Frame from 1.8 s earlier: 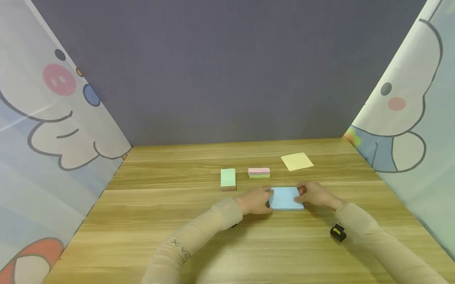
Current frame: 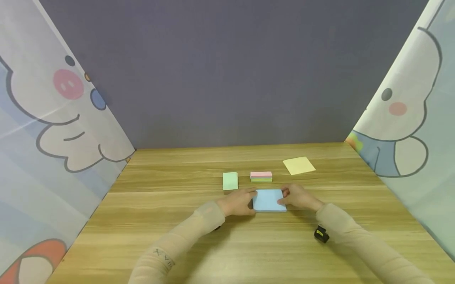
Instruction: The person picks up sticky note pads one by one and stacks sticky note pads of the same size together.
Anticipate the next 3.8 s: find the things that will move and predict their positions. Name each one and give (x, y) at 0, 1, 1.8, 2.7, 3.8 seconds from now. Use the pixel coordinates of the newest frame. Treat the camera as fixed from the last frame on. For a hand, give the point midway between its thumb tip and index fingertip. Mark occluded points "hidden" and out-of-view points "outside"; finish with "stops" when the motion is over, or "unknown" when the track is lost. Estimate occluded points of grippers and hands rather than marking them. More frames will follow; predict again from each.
right hand: (281, 199) (277, 198) (278, 197) (310, 169) (304, 166)

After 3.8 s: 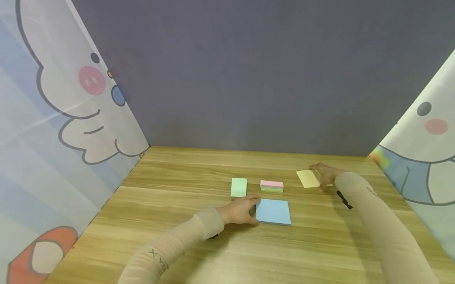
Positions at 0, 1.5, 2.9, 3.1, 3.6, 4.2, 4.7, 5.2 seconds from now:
right hand: (318, 181) (328, 185) (326, 185) (322, 185) (320, 185) (320, 185) (321, 182) (324, 180)

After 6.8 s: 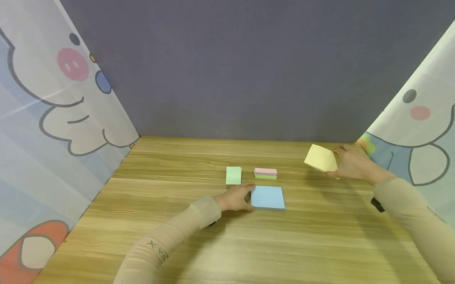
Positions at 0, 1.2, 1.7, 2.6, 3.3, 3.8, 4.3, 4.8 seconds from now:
yellow sticky note pad: (321, 159) (300, 169) (292, 172) (281, 180) (278, 186) (273, 190) (270, 194) (268, 197)
right hand: (334, 164) (313, 173) (304, 176) (292, 185) (287, 192) (281, 194) (277, 199) (275, 203)

